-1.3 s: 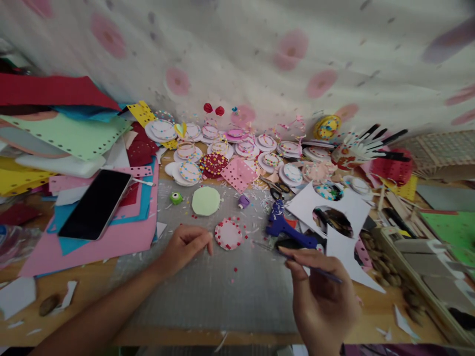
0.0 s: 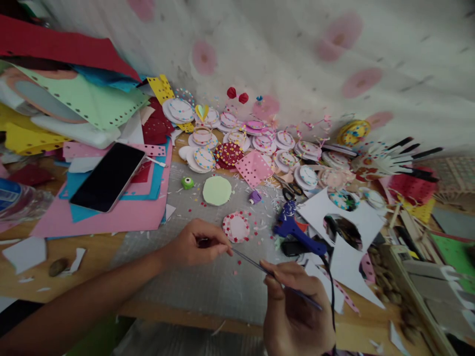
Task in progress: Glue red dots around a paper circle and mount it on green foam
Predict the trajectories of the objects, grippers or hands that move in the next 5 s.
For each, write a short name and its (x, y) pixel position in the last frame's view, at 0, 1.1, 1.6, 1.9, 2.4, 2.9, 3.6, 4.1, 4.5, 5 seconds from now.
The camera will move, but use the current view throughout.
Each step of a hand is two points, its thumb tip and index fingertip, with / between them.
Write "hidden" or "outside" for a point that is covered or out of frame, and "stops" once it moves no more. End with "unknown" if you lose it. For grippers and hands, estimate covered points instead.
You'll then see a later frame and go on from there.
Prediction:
purple tweezers: (276, 279) (219, 257) (218, 251) (218, 254) (213, 265) (211, 268) stops
blue hot glue gun: (295, 230) (295, 224) (312, 221) (334, 230) (291, 263) (288, 259) (287, 259) (287, 259) (287, 260) (323, 241)
left hand: (225, 246)/(230, 256) (228, 237)/(222, 262) (227, 232)/(220, 257) (228, 235)/(220, 261) (225, 252)/(209, 275) (225, 257)/(208, 277) (224, 257)/(207, 277) (223, 257)/(207, 277) (224, 257)/(208, 277) (226, 251)/(211, 276)
right hand: (276, 275)/(279, 281) (300, 235)/(303, 221) (309, 232)/(318, 220) (302, 234)/(299, 238) (273, 261)/(275, 265) (274, 262)/(279, 267) (275, 265)/(276, 266) (276, 266)/(278, 268) (275, 265)/(278, 269) (299, 243)/(310, 243)

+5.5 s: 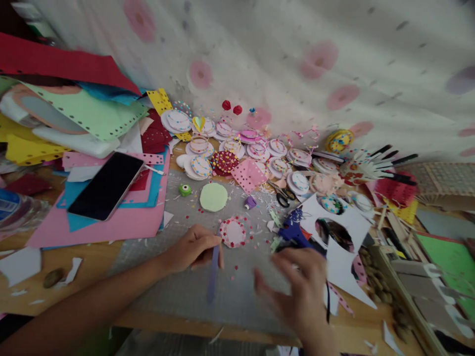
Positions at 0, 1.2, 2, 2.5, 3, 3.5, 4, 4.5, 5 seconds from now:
purple tweezers: (214, 267) (263, 232) (260, 230) (260, 230) (258, 231) (259, 231) (253, 240) (246, 252) (244, 249)
left hand: (223, 240)/(221, 270) (232, 238)/(235, 252) (233, 245)/(236, 259) (232, 244)/(237, 257) (231, 246)/(236, 257) (231, 245)/(236, 257) (233, 244)/(235, 257) (236, 246)/(235, 257) (233, 248)/(233, 259)
right hand: (262, 268)/(267, 257) (261, 221)/(266, 223) (258, 221)/(262, 224) stops

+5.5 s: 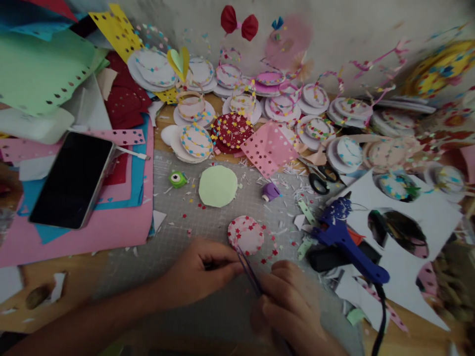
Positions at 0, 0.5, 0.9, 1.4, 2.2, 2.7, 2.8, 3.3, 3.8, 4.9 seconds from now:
purple tweezers: (262, 295) (262, 295) (261, 294) (283, 302) (352, 247) (362, 246) (363, 246) (366, 248) outside (419, 305)
left hand: (246, 266)/(245, 277) (244, 267)/(245, 277) (244, 267)/(245, 279) (247, 261)/(248, 272) (221, 272)/(215, 280) (190, 285)/(177, 312) (210, 279)/(199, 286) (252, 259)/(241, 197) (244, 251)/(242, 203) (125, 279)/(127, 296)

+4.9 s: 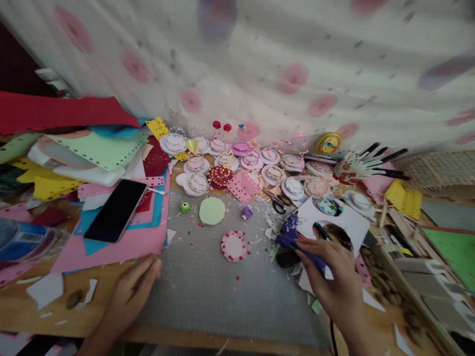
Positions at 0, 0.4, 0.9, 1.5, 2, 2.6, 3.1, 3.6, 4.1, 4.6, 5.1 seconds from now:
purple tweezers: (315, 256) (293, 235) (277, 214) (295, 269) (200, 273) (202, 251) (202, 272) (235, 317) (264, 340) (269, 332) (270, 331)
tiny red paper dot: hidden hidden hidden hidden hidden hidden (188, 243) (209, 272) (221, 283) (220, 289) (221, 295)
left hand: (157, 263)/(156, 278) (176, 268)/(178, 272) (174, 270)/(178, 273) (162, 269)/(176, 256) (160, 269)/(173, 257) (158, 270)/(171, 261) (169, 263)/(179, 256) (206, 271)/(213, 272) (216, 278)/(222, 284) (216, 283)/(218, 290) (219, 291)/(219, 305)
right hand: (299, 253)/(298, 248) (281, 233)/(282, 232) (265, 213)/(265, 214) (278, 262)/(282, 260) (200, 281)/(187, 273) (203, 247)/(195, 237) (202, 277)/(196, 274) (231, 320)/(243, 340) (252, 333)/(274, 353) (263, 326)/(285, 335) (265, 324)/(286, 331)

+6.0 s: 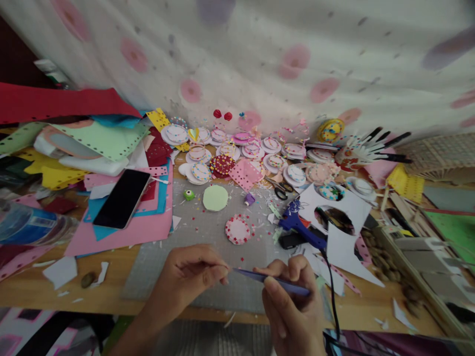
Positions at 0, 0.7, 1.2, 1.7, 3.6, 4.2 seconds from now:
purple tweezers: (272, 281) (267, 277) (266, 277) (259, 275) (210, 238) (212, 250)
blue hot glue gun: (298, 224) (298, 224) (298, 224) (298, 224) hidden (277, 237)
tiny red paper dot: hidden hidden hidden hidden (221, 215) (230, 229)
left hand: (226, 267)/(227, 278) (227, 267)/(228, 278) (230, 268)/(229, 282) (237, 263)/(241, 269) (217, 230)/(207, 234) (223, 245)/(210, 242)
right hand: (271, 274)/(290, 283) (269, 272)/(284, 278) (267, 271)/(284, 277) (259, 268)/(268, 278) unknown

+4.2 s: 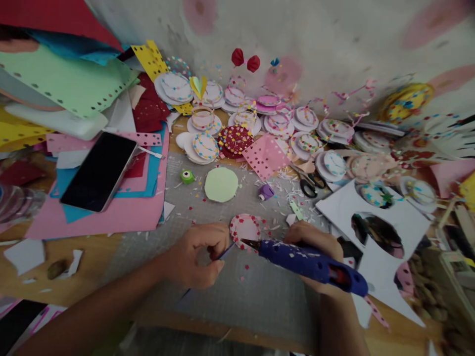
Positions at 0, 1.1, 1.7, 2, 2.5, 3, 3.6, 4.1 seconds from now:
blue hot glue gun: (306, 263) (301, 262) (302, 263) (301, 262) (302, 263) (301, 263) (320, 255) (312, 201)
left hand: (223, 263)/(206, 258) (218, 265)/(206, 260) (219, 266)/(206, 261) (218, 266)/(206, 262) (220, 268)/(206, 262) (219, 269)/(206, 263) (225, 264)/(208, 262) (229, 253)/(211, 256)
right hand: (293, 265)/(292, 258) (290, 264)/(292, 258) (290, 263)/(293, 258) (288, 262)/(293, 258) (289, 262)/(295, 259) (289, 260)/(296, 259) (296, 252)/(293, 243) (311, 220)/(322, 199)

